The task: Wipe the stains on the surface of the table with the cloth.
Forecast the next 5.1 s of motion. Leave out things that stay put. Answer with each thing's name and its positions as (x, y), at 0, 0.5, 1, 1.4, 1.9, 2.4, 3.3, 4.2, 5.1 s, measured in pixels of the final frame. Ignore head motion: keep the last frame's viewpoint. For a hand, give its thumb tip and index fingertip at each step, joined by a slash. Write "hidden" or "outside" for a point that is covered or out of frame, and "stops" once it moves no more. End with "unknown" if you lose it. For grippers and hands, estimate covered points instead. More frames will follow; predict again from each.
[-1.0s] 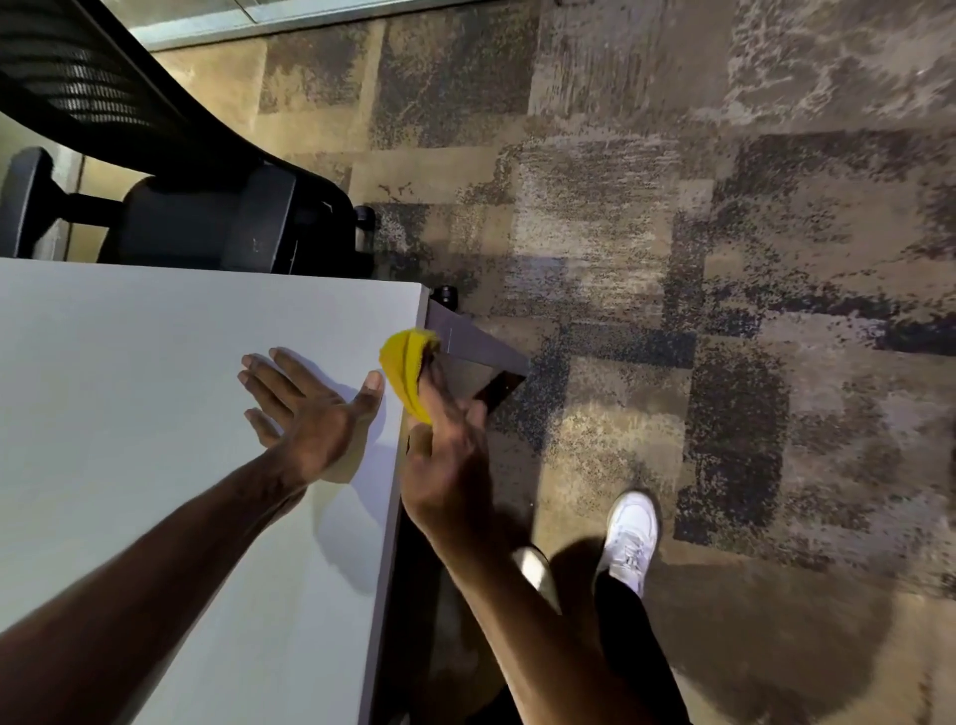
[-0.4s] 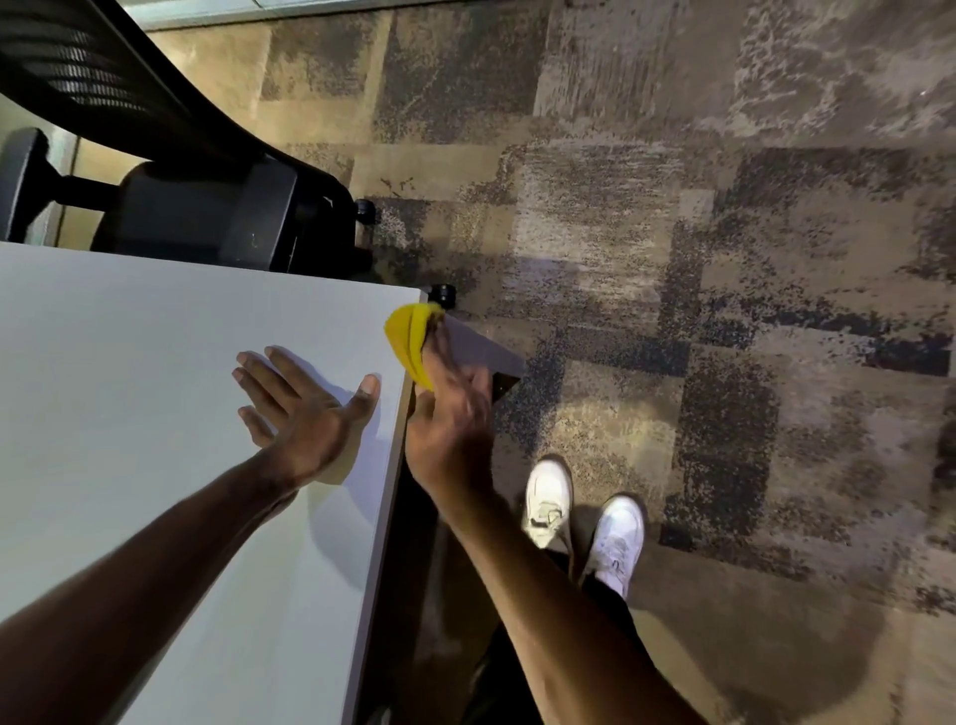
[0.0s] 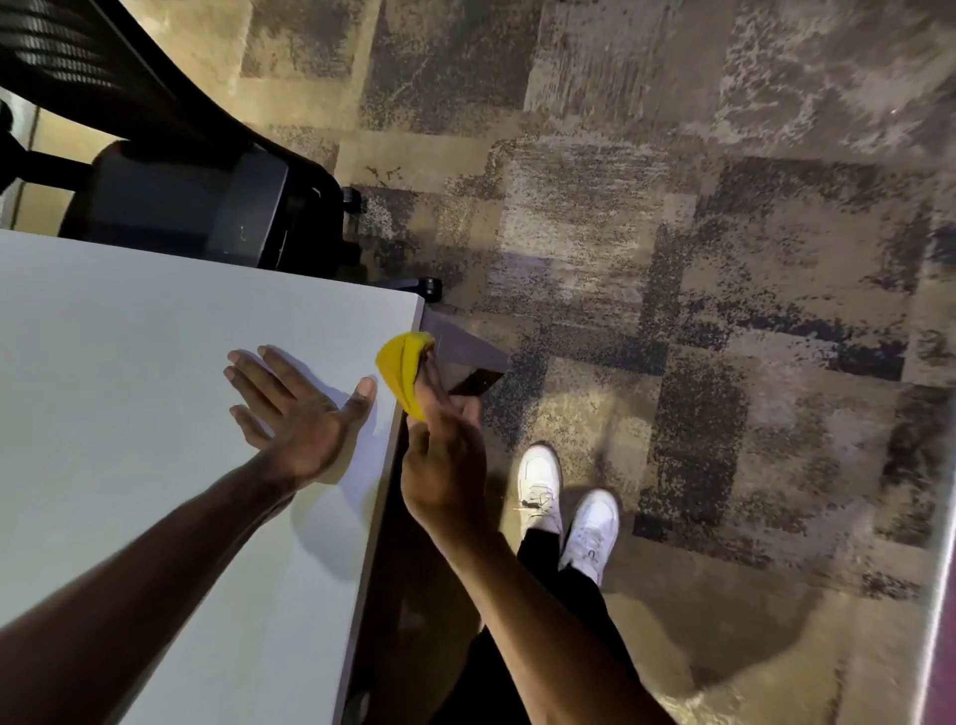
yellow cloth: (403, 368) (410, 343) (390, 300) (395, 293) (388, 296) (360, 288) (359, 284) (376, 293) (326, 293)
left hand: (376, 368)/(272, 352) (378, 376)/(272, 354) (387, 359)/(277, 345) (405, 287)/(278, 348) (397, 290)/(275, 343) (396, 286)/(257, 324) (401, 289)/(257, 330) (384, 286)/(259, 343) (354, 366)/(238, 374)
right hand: (424, 413)/(423, 348) (444, 399)/(436, 330) (464, 334)/(404, 280) (471, 301)/(402, 281) (468, 298)/(387, 273) (425, 279)/(353, 267) (432, 282)/(361, 276) (437, 279)/(364, 273) (392, 288)/(304, 273)

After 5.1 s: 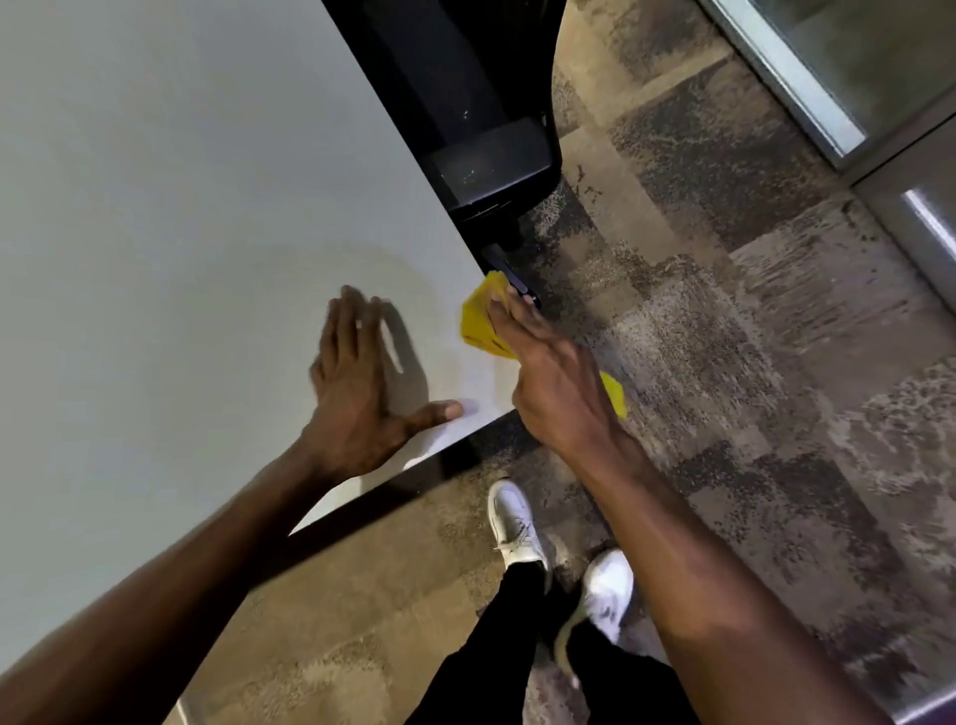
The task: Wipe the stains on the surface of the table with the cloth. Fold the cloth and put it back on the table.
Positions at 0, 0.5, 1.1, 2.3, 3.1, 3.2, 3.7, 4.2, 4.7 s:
yellow cloth: (494, 320) (491, 418) (395, 501) outside outside outside outside outside outside
left hand: (465, 406)/(372, 300) (364, 496)/(281, 361) (341, 549)/(264, 370) outside outside outside outside outside outside
right hand: (541, 366)/(495, 290) (487, 452)/(458, 390) (365, 538)/(369, 469) outside outside outside outside outside outside

